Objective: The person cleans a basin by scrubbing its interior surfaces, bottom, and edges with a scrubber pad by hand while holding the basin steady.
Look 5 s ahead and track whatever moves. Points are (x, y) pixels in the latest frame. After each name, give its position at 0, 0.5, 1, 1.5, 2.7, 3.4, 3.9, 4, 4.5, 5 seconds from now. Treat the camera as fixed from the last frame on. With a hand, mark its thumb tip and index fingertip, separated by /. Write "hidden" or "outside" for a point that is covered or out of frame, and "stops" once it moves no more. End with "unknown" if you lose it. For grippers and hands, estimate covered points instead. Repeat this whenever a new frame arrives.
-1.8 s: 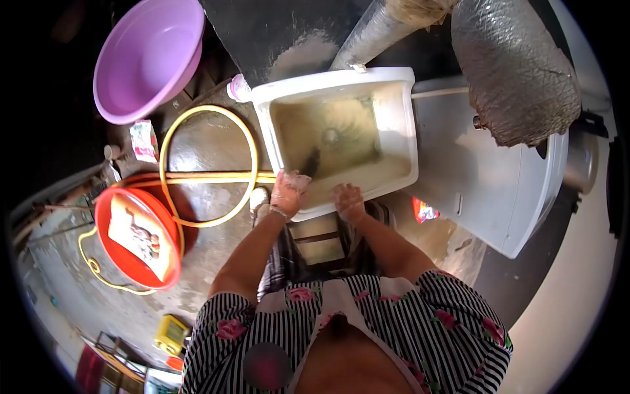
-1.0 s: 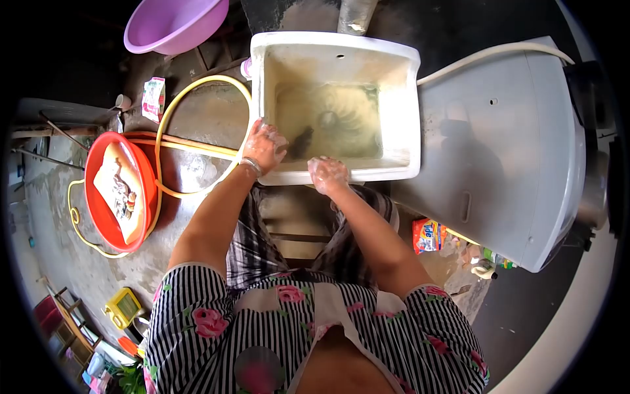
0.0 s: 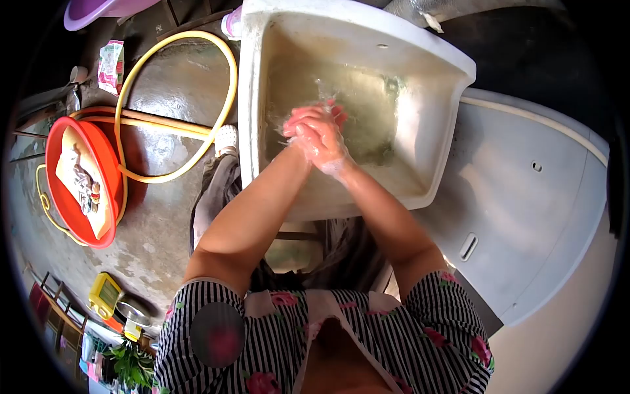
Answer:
dark gray scrubber pad: (305, 146) (305, 146) (318, 154) (330, 166) hidden (399, 161) (395, 179) (380, 186) (402, 189) (401, 205)
left hand: (315, 104)/(329, 102) (286, 89)/(288, 91) (283, 87)/(287, 85) (293, 81)/(298, 76) (268, 104)/(267, 53) (265, 98)/(265, 49) (266, 100)/(264, 52) (265, 101)/(263, 53) (266, 177)/(253, 142) (266, 179)/(254, 144)
right hand: (307, 123)/(295, 130) (328, 146)/(332, 136) (318, 159)/(317, 153) (323, 171)/(328, 162) (364, 154)/(357, 141) (399, 168)/(399, 164) (391, 174)/(390, 165) (369, 177)/(368, 168) (394, 176)/(392, 170) (372, 185)/(371, 182)

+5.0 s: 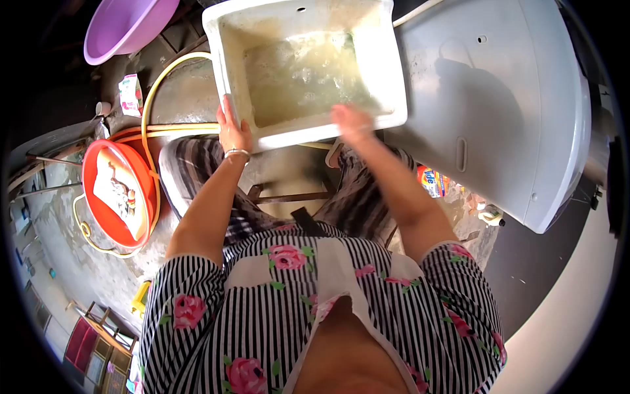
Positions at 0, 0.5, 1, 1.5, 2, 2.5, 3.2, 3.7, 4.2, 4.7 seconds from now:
dark gray scrubber pad: (351, 110) (338, 115) (377, 45) (379, 47) outside outside (211, 4) (216, 15) (221, 25) (226, 35)
left hand: (242, 123)/(223, 95) (243, 121)/(219, 94) (236, 97)/(209, 78) stops
right hand: (333, 113)/(336, 113) (335, 124)/(337, 111) (379, 59)/(372, 52) (382, 62)/(379, 51) outside outside (207, 10)/(206, 2) (210, 51)/(204, 46) (194, 52)/(195, 45) (223, 36)/(233, 26)

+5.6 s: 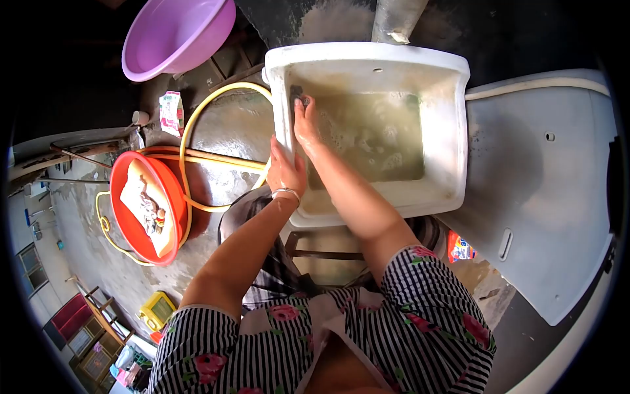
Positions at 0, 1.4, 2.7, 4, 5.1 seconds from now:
dark gray scrubber pad: (298, 96) (296, 132) (302, 104) (301, 85) (295, 83)
left hand: (296, 157)/(271, 137) (289, 149)/(271, 133) (291, 111)/(273, 109) (283, 105)/(274, 106) (281, 104)/(273, 102)
right hand: (296, 100)/(302, 96) (291, 136)/(295, 128) (301, 108)/(302, 105) (298, 94)/(301, 89) (295, 96)/(297, 91)

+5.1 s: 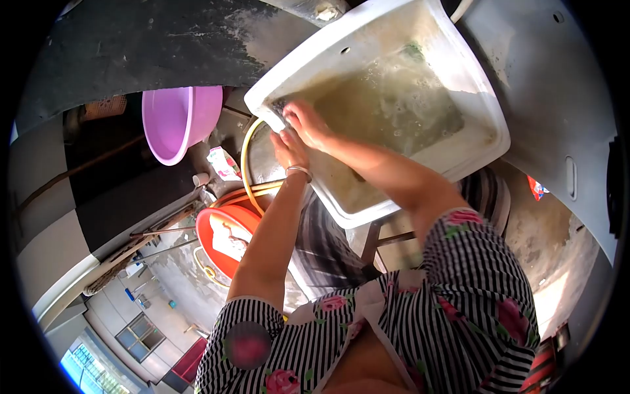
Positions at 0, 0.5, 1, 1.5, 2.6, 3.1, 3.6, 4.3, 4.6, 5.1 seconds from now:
dark gray scrubber pad: (282, 107) (307, 108) (316, 148) (341, 145) (325, 161) (360, 179) (357, 186) (351, 197) (349, 195) hidden
left hand: (282, 131)/(279, 130) (282, 130)/(278, 128) (283, 129)/(279, 129) (282, 130)/(276, 128) (283, 129)/(279, 128) (283, 129)/(280, 131) (282, 126)/(278, 128) (285, 127)/(280, 129) (286, 127)/(281, 129) (335, 175)/(329, 162)
right hand: (290, 118)/(288, 113) (313, 118)/(312, 115) (322, 155)/(320, 150) (344, 145)/(342, 142) (324, 173)/(326, 168) (354, 175)/(354, 173) (342, 149)/(341, 142) (352, 189)/(355, 186) (351, 199)/(353, 190) (349, 197)/(352, 192)

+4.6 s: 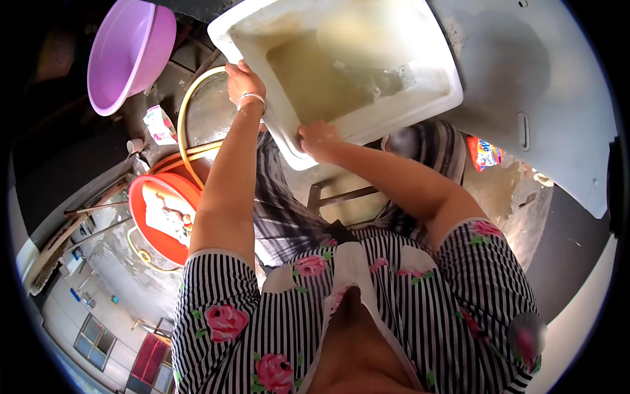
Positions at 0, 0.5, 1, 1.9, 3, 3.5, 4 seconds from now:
dark gray scrubber pad: (300, 138) hidden hidden (427, 86) (419, 85) (411, 86) (384, 34)
left hand: (243, 61)/(235, 66) (288, 113)/(282, 101) (327, 139)/(313, 138) (332, 148)/(314, 145) (331, 147)/(314, 146) (331, 148)/(313, 145) (335, 151)/(316, 148)
right hand: (302, 142)/(304, 135) (301, 139)/(303, 136) (318, 128)/(321, 129) (434, 83)/(432, 82) (426, 87)/(423, 85) (418, 84)/(417, 84) (382, 37)/(383, 29)

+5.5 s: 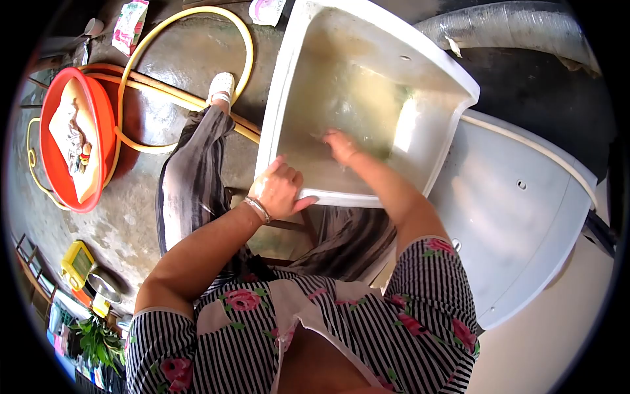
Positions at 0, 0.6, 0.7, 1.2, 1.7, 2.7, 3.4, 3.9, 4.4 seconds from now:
dark gray scrubber pad: hidden (283, 143) (285, 145) (292, 156) hidden hidden (272, 102) (262, 156) (259, 146)
left hand: (312, 200)/(294, 181) (310, 193)/(301, 172) (301, 182)/(301, 169) (300, 151)/(292, 147) (261, 148)/(262, 146) (265, 122)/(264, 120) (261, 113)/(260, 111) (254, 162)/(254, 161) (251, 154)/(252, 152)
right hand: (324, 147)/(320, 141) (275, 140)/(272, 139) (280, 152)/(276, 144) (299, 166)/(296, 158) (336, 156)/(341, 146) (340, 149)/(342, 135) (334, 148)/(337, 134) (336, 142)/(338, 131) (338, 142)/(342, 129)

